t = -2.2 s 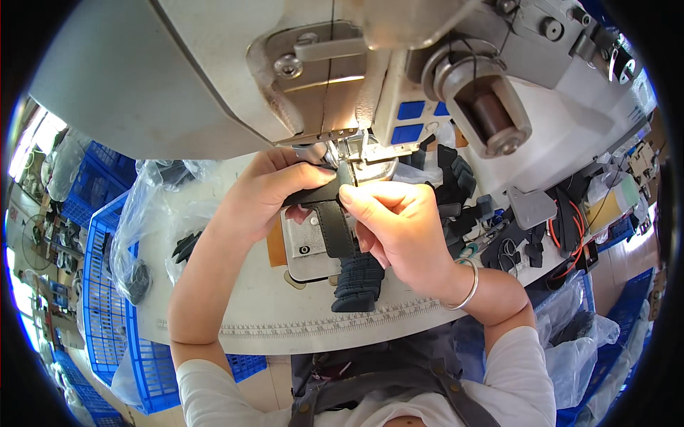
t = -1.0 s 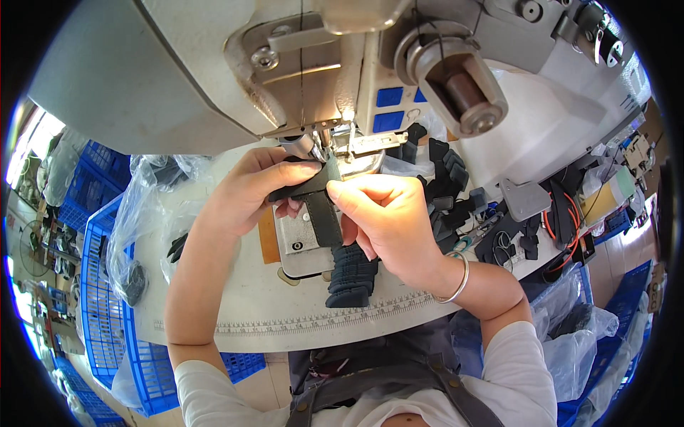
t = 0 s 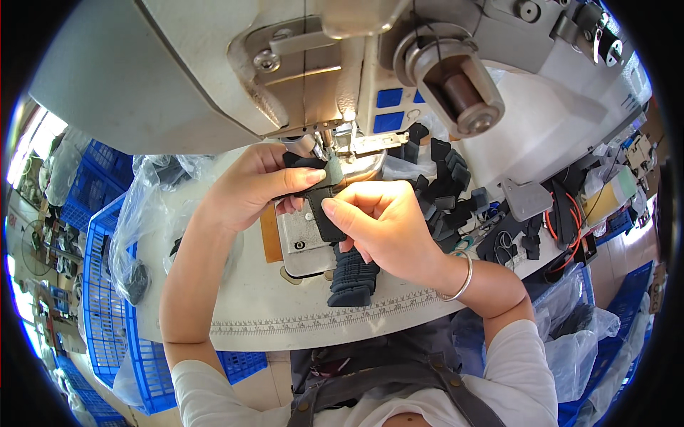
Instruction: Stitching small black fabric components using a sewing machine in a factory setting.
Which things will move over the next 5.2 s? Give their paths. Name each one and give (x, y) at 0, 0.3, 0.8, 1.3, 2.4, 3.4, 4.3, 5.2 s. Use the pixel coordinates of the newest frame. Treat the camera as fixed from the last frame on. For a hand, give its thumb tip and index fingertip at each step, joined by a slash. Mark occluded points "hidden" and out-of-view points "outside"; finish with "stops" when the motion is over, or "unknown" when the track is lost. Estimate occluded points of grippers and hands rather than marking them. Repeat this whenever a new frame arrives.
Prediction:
black cross-shaped fabric piece with grey tab: (317, 192) (317, 191) (313, 180) (312, 177) (200, 214) hidden hidden hidden
black forked fabric strap piece: hidden hidden hidden hidden hidden (440, 180) (375, 270) (357, 266)
small dark grey fabric tab: hidden hidden hidden hidden hidden (351, 301) (359, 278) (355, 240)
left hand: (319, 173)/(314, 181) (317, 174)/(316, 182) (306, 154)/(306, 158) (300, 153)/(306, 155) (197, 209)/(198, 192) (353, 318)/(344, 298) (355, 285)/(348, 283) (349, 249)/(340, 251)
right hand: (330, 208)/(336, 232) (330, 211)/(337, 236) (326, 199)/(335, 227) (325, 196)/(336, 227) (381, 207)/(377, 218) (444, 202)/(436, 189) (380, 293)/(377, 266) (364, 278)/(363, 267)

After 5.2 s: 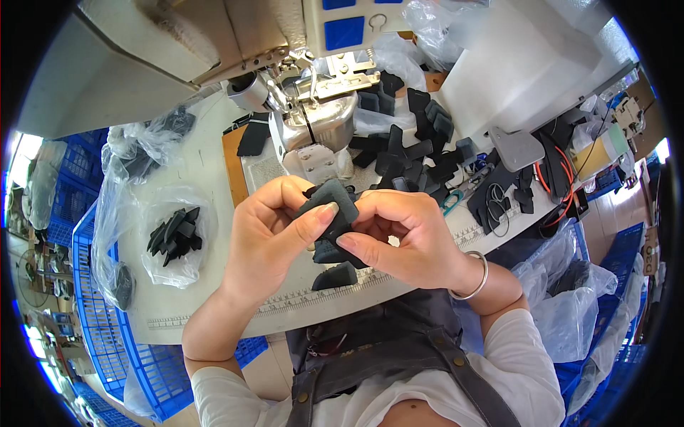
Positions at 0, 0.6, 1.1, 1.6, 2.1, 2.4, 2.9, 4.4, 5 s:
black forked fabric strap piece: (338, 233) (345, 240) (339, 232) (284, 158) (282, 152) (283, 156) (282, 154) (274, 136) (277, 138)
small dark grey fabric tab: (332, 202) (346, 210) (338, 201) (298, 127) (299, 121) (299, 124) (296, 125) hidden hidden
left hand: (326, 213)/(317, 217) (326, 219)/(325, 213) (320, 215)/(319, 223) (272, 118)/(287, 124) (268, 119)/(281, 118) (272, 121)/(286, 119) (272, 129)/(273, 148) (259, 107)/(266, 117) (264, 114)/(267, 124)
right hand: (348, 245)/(345, 233) (362, 229)/(386, 239) (356, 220)/(379, 233) (307, 150)/(319, 187) (305, 144)/(316, 188) (308, 148)/(320, 193) (297, 173)/(310, 208) (283, 157)/(297, 190) (291, 162)/(311, 196)

